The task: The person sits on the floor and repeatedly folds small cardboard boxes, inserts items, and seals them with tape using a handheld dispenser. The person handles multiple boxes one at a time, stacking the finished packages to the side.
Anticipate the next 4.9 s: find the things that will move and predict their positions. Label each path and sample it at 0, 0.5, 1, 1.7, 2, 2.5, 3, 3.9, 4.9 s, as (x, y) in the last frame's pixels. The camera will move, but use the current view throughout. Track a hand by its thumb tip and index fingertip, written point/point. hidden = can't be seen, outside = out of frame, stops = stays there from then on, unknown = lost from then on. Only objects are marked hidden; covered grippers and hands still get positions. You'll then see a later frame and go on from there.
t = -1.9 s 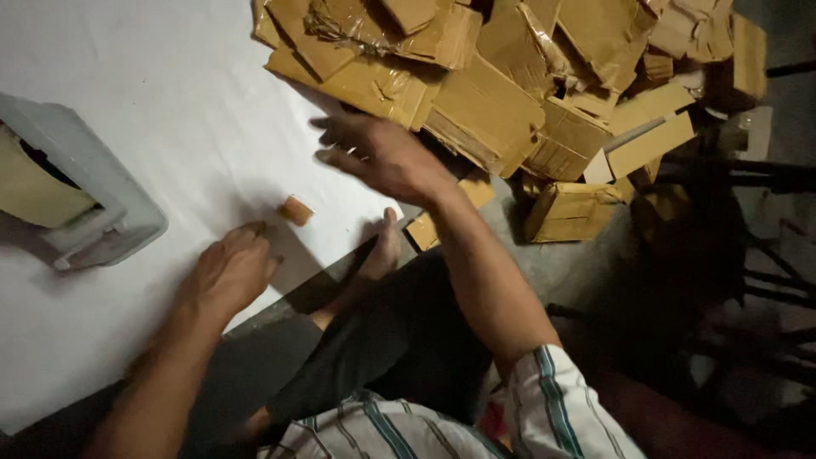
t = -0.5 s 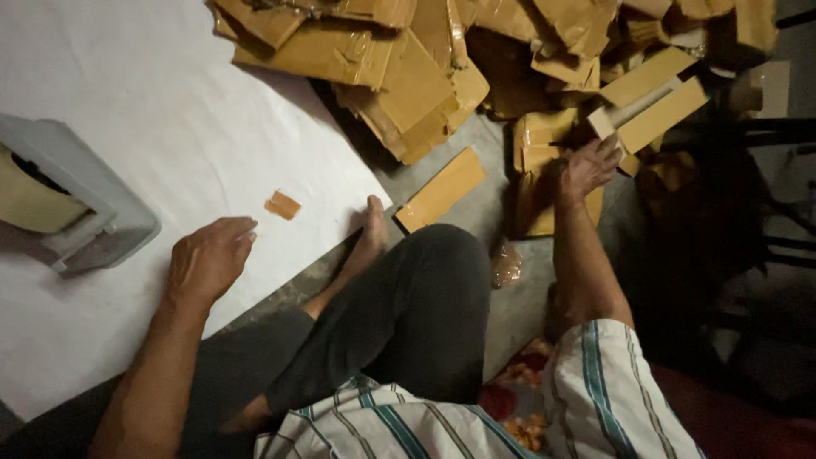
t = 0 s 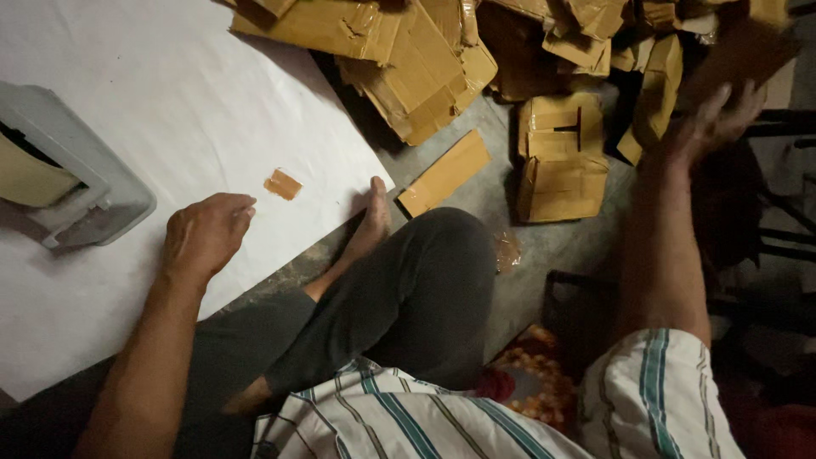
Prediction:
small brown cardboard box: (561, 128) (561, 128) (567, 132) (158, 98) (158, 98) (158, 98) (158, 100) (178, 130) (189, 146)
long open cardboard box with white flap: (739, 66) hidden hidden hidden hidden outside stops
flattened taped cardboard box: (564, 189) (564, 189) (564, 189) (564, 189) (552, 183) (510, 121) (560, 137) stops
narrow cardboard strip: (444, 173) (444, 173) (444, 173) (444, 173) (444, 173) (426, 156) (487, 96) (482, 103) (482, 103)
left hand: (248, 213)/(248, 203) (245, 206)/(243, 196) (244, 208)/(244, 194) (219, 181)/(206, 176) (200, 174)/(208, 178) (214, 168)/(190, 167) (220, 168)/(206, 168) (198, 189)/(185, 178) (159, 160)/(121, 136)
right hand: (690, 77)/(724, 57) (517, 138)/(557, 114) (516, 138)/(560, 113) (453, 148)/(464, 109) (473, 146)/(490, 121) (399, 182)/(401, 154) (436, 104)/(437, 80) (232, 178)/(246, 167) (241, 160)/(233, 113)

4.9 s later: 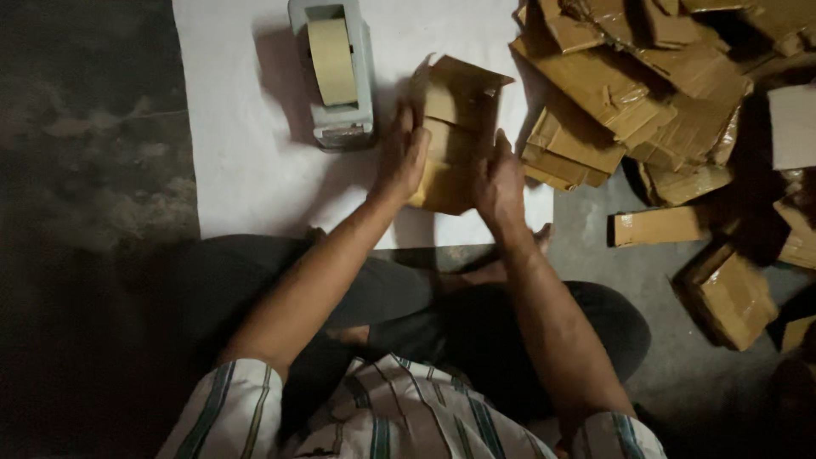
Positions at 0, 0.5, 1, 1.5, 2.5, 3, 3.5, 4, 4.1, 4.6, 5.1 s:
small brown cardboard box: (455, 135) (419, 138) (434, 141) (448, 143) (454, 147) (444, 136) (431, 130) (433, 118) (433, 112) (420, 126) (423, 123)
left hand: (424, 132)/(407, 103) (403, 113)/(340, 87) (383, 130)/(371, 112) (383, 129)/(402, 77) (439, 140)/(444, 93) (401, 84)/(405, 77) (428, 141)/(428, 132) (447, 204)/(431, 176) (446, 179)/(433, 169) (446, 171)/(434, 163) (455, 177)/(450, 169)
right hand: (478, 164)/(495, 130) (471, 169)/(467, 147) (461, 159)/(457, 126) (448, 198)/(453, 158) (435, 204)/(433, 202) (469, 199)/(469, 195) (462, 191)/(463, 185) (471, 173)/(467, 170) (488, 166)/(487, 154) (450, 197)/(450, 170) (453, 191)/(447, 168)

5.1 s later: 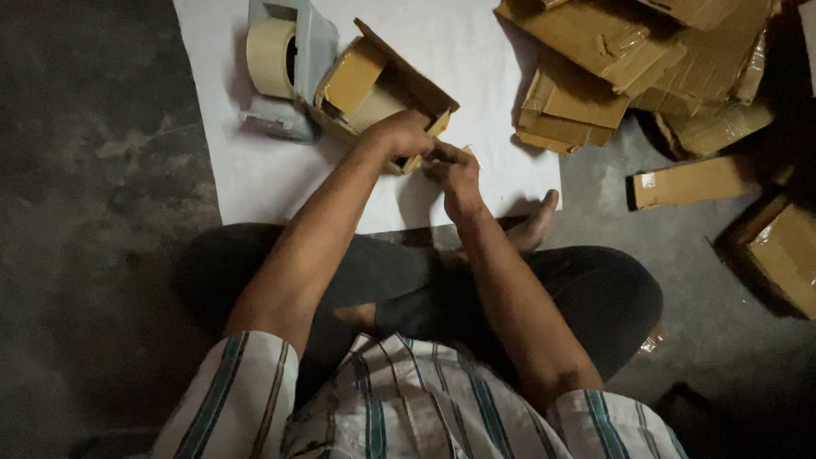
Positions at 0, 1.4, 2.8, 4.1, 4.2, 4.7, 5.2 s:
small brown cardboard box: (383, 99) (367, 92) (425, 129) (430, 155) stops
left hand: (428, 148)/(426, 141) (427, 138)/(413, 135) (400, 127)/(376, 103) (397, 137)/(394, 129) (393, 133)/(394, 129) (387, 143)/(401, 124) (393, 154)/(406, 106)
right hand: (434, 164)/(426, 141) (429, 150)/(424, 142) (476, 103)/(501, 95) (414, 139)/(403, 131) (404, 154)/(402, 149) (415, 151)/(418, 115) (411, 154)/(404, 122)

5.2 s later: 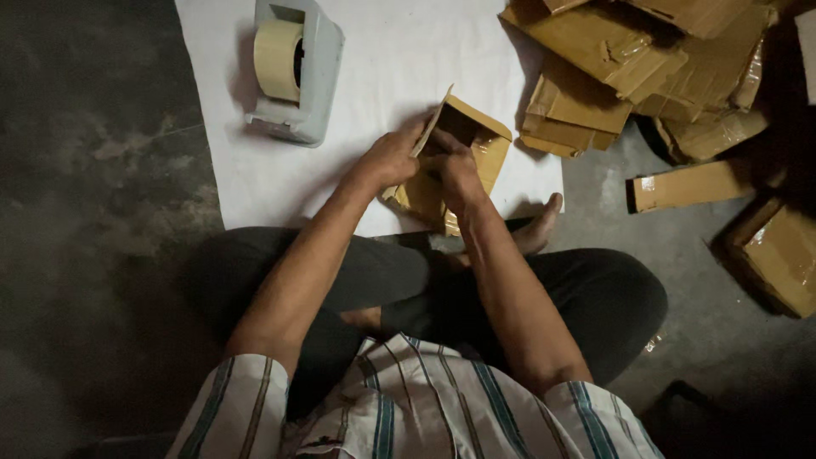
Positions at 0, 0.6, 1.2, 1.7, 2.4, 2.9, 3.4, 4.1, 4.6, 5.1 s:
small brown cardboard box: (449, 163) (464, 149) (466, 151) (489, 127) (479, 133) (488, 117) (481, 123) (443, 146) (435, 136) (413, 106)
left hand: (411, 162)/(426, 116) (413, 137)/(443, 119) (431, 181)/(415, 176) (431, 190)/(432, 129) (434, 186)/(448, 125) (443, 198)/(460, 146) (460, 190)/(452, 128) (420, 204)/(428, 123) (425, 189)/(441, 127) (413, 127)/(386, 78)
right hand: (429, 163)/(422, 132) (466, 188)/(470, 162) (471, 160)/(471, 158) (472, 171)/(471, 169) (499, 133)/(496, 110) (487, 130)/(527, 100) (482, 159)/(488, 161) (476, 159)/(493, 153) (473, 148)/(501, 137) (330, 135)/(338, 119)

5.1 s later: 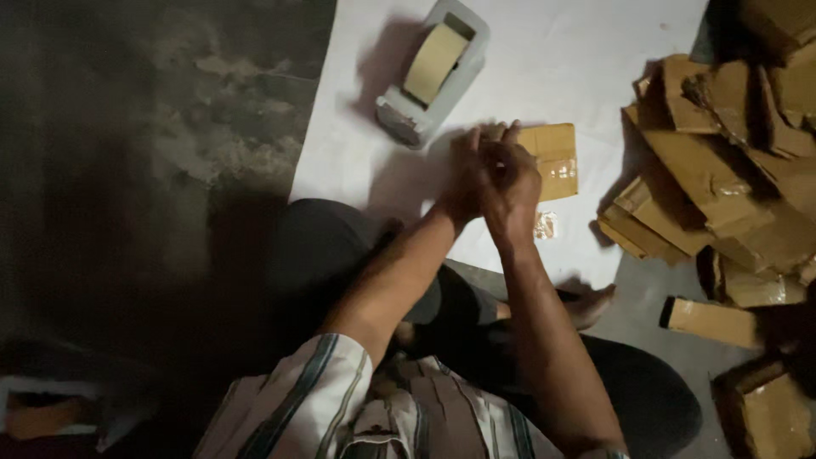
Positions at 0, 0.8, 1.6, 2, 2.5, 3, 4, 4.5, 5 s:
small brown cardboard box: (530, 162) (525, 168) (529, 153) (528, 148) (526, 143) (515, 144) (522, 143) (517, 148) (532, 174)
gray tape dispenser with tape roll: (433, 73) (436, 70) (441, 63) (451, 67) (447, 75) stops
left hand: (520, 179)/(518, 128) (516, 191)/(522, 140) (519, 212)/(533, 148) (526, 194)/(521, 131) (533, 185)/(516, 132) (512, 168)/(491, 127) (504, 170)/(500, 134) (502, 199)/(517, 136) (494, 221)/(529, 134)
right hand: (478, 161)/(485, 149) (436, 128)/(484, 66) (390, 119)/(476, 57) (423, 120)/(497, 56) (451, 94)/(453, 106) (451, 106)/(456, 116) (458, 131)/(463, 138) (478, 161)/(490, 140) (548, 174)/(566, 159)

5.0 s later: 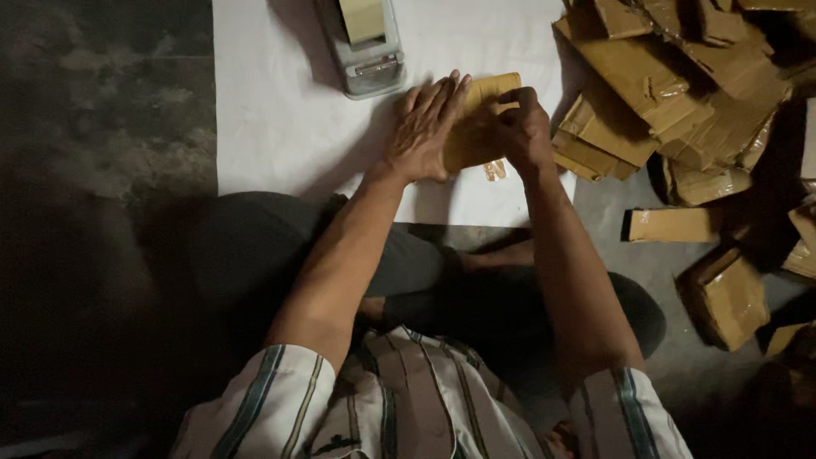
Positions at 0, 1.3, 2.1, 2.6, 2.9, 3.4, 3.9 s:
small brown cardboard box: (474, 122) (485, 124) (487, 127) (489, 130) (491, 130) (488, 130) (479, 140)
left hand: (444, 180)/(462, 78) (451, 179)/(474, 109) (450, 183)/(457, 88) (448, 185)/(458, 88) (448, 189)/(461, 88) (473, 162)/(433, 105) (453, 124)/(441, 120)
right hand: (491, 119)/(507, 99) (534, 139)/(556, 132) (459, 161)/(490, 113) (464, 155)/(493, 114) (472, 156)/(515, 118) (515, 145)/(524, 146) (486, 136)/(510, 150)

